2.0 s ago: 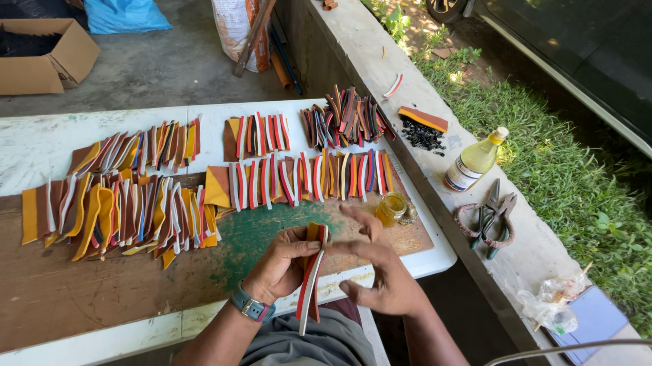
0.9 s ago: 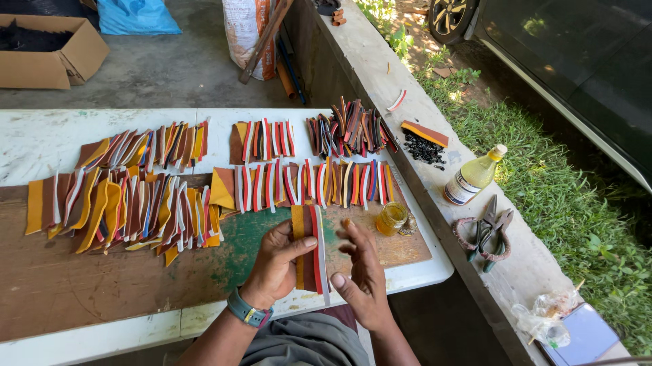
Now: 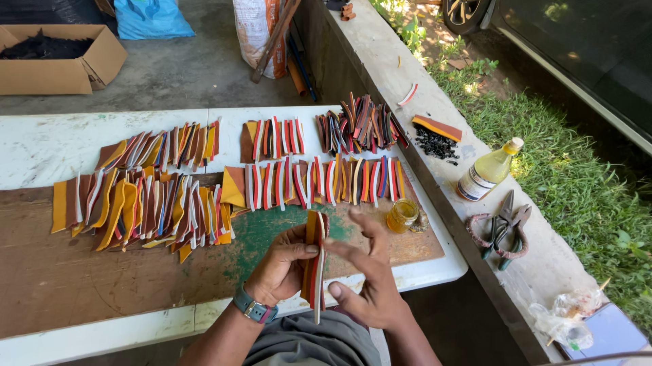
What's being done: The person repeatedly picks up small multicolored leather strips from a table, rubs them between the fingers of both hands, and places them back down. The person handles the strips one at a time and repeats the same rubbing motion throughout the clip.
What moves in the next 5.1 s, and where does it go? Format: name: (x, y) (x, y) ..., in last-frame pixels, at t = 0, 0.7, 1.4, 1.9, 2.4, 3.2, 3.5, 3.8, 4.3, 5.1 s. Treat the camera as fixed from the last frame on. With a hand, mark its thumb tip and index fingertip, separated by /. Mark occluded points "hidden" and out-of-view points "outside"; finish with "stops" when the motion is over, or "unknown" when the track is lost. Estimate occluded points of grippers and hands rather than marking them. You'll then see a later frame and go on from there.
bunch of yellow, brown, red and white leather strips: (315, 259) (310, 243) (313, 248) (313, 244) (320, 231) (328, 234) (331, 240) (329, 235) (328, 235) (316, 235)
left hand: (312, 248)/(321, 229) (308, 236)/(310, 217) (311, 254)/(320, 234) (313, 248)/(318, 232) (319, 236)/(324, 221) (327, 239)/(333, 224) (331, 244)/(339, 227) (328, 242)/(334, 226) (328, 240)/(334, 224) (315, 238)/(323, 222)
right hand: (336, 291)/(332, 251) (330, 278)/(350, 237) (335, 279)/(337, 231) (325, 287)/(330, 245) (409, 232)/(412, 217) (399, 240)/(401, 216) (404, 244)/(404, 218) (410, 252)/(410, 228) (362, 297)/(349, 254) (348, 331)/(336, 293)

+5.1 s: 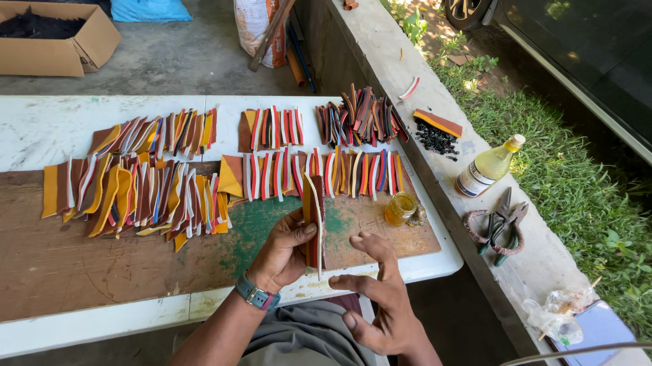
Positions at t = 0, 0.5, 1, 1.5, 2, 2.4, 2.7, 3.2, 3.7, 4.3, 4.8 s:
bunch of yellow, brown, red and white leather strips: (314, 222) (315, 219) (318, 229) (315, 229) (318, 234) (315, 231) (319, 246) (320, 244) (322, 262) (317, 266) (281, 257)
left hand: (313, 225)/(321, 208) (315, 225)/(322, 206) (317, 233)/(325, 215) (313, 231)/(321, 214) (316, 239)/(324, 221) (315, 236)/(324, 221) (317, 252)/(325, 234) (316, 251)/(325, 229) (317, 268)/(331, 242) (317, 271)/(327, 248) (290, 264)/(290, 243)
right hand: (345, 315)/(333, 278) (334, 312)/(331, 272) (331, 279)/(331, 235) (332, 302)/(331, 261) (336, 282)/(332, 237) (337, 333)/(328, 288) (332, 306)/(327, 265) (336, 318)/(331, 272) (343, 287)/(339, 249) (360, 245)/(357, 207) (364, 244)/(362, 208)

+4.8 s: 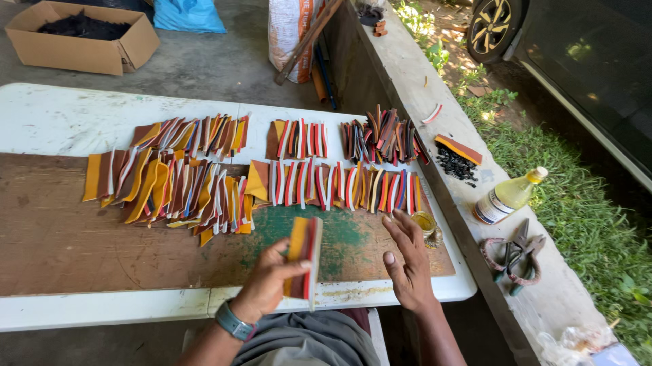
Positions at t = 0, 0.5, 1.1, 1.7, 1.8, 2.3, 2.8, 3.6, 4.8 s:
bunch of yellow, brown, red and white leather strips: (303, 258) (261, 186) (279, 130) (266, 137) stops
bunch of yellow, brown, red and white leather strips: (99, 176) (99, 176) (99, 176) (99, 176) (99, 176) (99, 176) (106, 174) (63, 151) (320, 259)
left hand: (310, 266)/(311, 246) (268, 191)/(259, 174) (282, 135)/(271, 119) (266, 120)/(254, 101) (237, 127)/(225, 108) (74, 179)/(70, 178) (120, 187)/(107, 185) (55, 179)/(56, 173) (316, 261)/(320, 257)
right hand: (386, 253)/(386, 218) (385, 251)/(396, 224) (379, 268)/(398, 247) (381, 265)/(397, 242) (377, 263)/(393, 240) (369, 258)/(388, 235) (371, 254)/(390, 232) (364, 262)/(381, 236) (420, 241)/(435, 213)

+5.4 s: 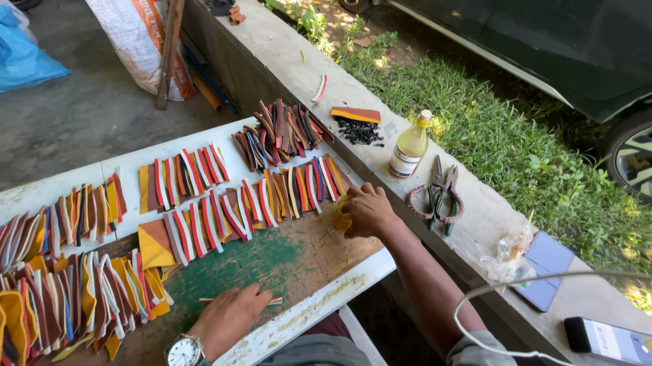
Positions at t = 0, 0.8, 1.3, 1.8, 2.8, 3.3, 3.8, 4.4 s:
bunch of yellow, brown, red and white leather strips: (250, 301) (245, 306) (245, 317) (246, 324) (257, 309) (250, 313) (250, 316) (247, 317)
left hand: (255, 306)/(259, 304) (249, 284)/(255, 266) (248, 293)/(257, 272) (253, 303)/(263, 284) (258, 289)/(267, 276) (251, 291)/(257, 277) (248, 298)/(256, 281) (243, 299)/(248, 285)
right hand: (349, 239)/(343, 214) (288, 309)/(279, 264) (276, 328)/(261, 283) (286, 306)/(275, 262) (286, 304)/(269, 253) (280, 354)/(253, 313) (284, 344)/(262, 301) (342, 242)/(335, 217)

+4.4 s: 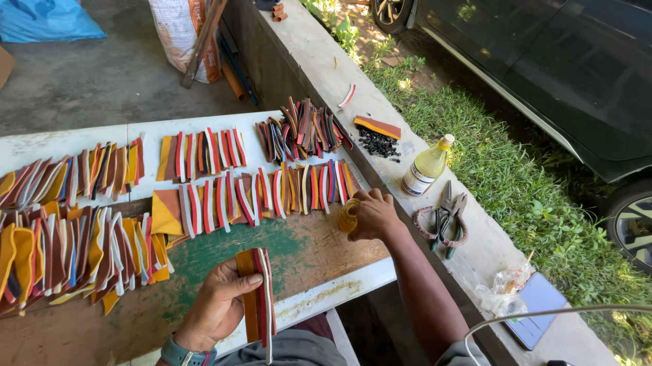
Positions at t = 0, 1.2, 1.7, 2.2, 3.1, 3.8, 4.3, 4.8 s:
bunch of yellow, brown, red and white leather strips: (258, 295) (259, 292) (256, 288) (249, 268) (236, 254) (249, 263) (258, 261) (243, 258)
left hand: (257, 277)/(263, 265) (260, 273)/(266, 257) (256, 271)/(259, 254) (245, 254)/(242, 232) (245, 273)/(244, 251) (251, 278)/(254, 260) (263, 277)/(266, 260) (249, 271)/(250, 256)
right hand: (354, 242)/(350, 216) (293, 333)/(271, 292) (284, 335)/(273, 293) (273, 304)/(297, 247) (300, 284)/(302, 250) (356, 242)/(353, 219) (303, 344)/(288, 289) (279, 338)/(268, 298)

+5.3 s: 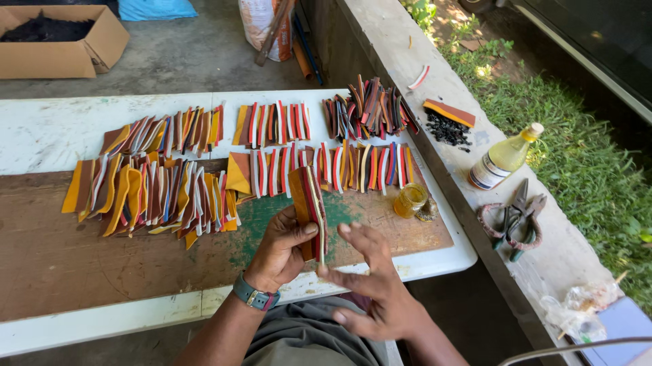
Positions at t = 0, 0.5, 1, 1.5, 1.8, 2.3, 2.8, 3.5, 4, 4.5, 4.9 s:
bunch of yellow, brown, red and white leather strips: (309, 213) (306, 205) (311, 221) (313, 219) (308, 212) (306, 215) (304, 212) (318, 235) (323, 251) (321, 251) (321, 241)
left hand: (313, 226)/(316, 211) (309, 219)/(313, 204) (311, 231)/(317, 218) (314, 231)/(318, 216) (312, 224)/(315, 208) (316, 230)/(316, 215) (312, 224)/(313, 210) (318, 248)/(322, 229) (317, 262)/(325, 232) (313, 260)/(324, 233) (313, 250)/(324, 227)
right hand: (335, 310)/(321, 268) (332, 321)/(323, 267) (325, 286)/(325, 249) (338, 301)/(334, 259) (320, 299)/(326, 271) (329, 284)/(332, 247) (338, 298)/(325, 259) (333, 306)/(326, 260) (341, 275)/(338, 232) (352, 261)/(348, 213) (338, 302)/(328, 256)

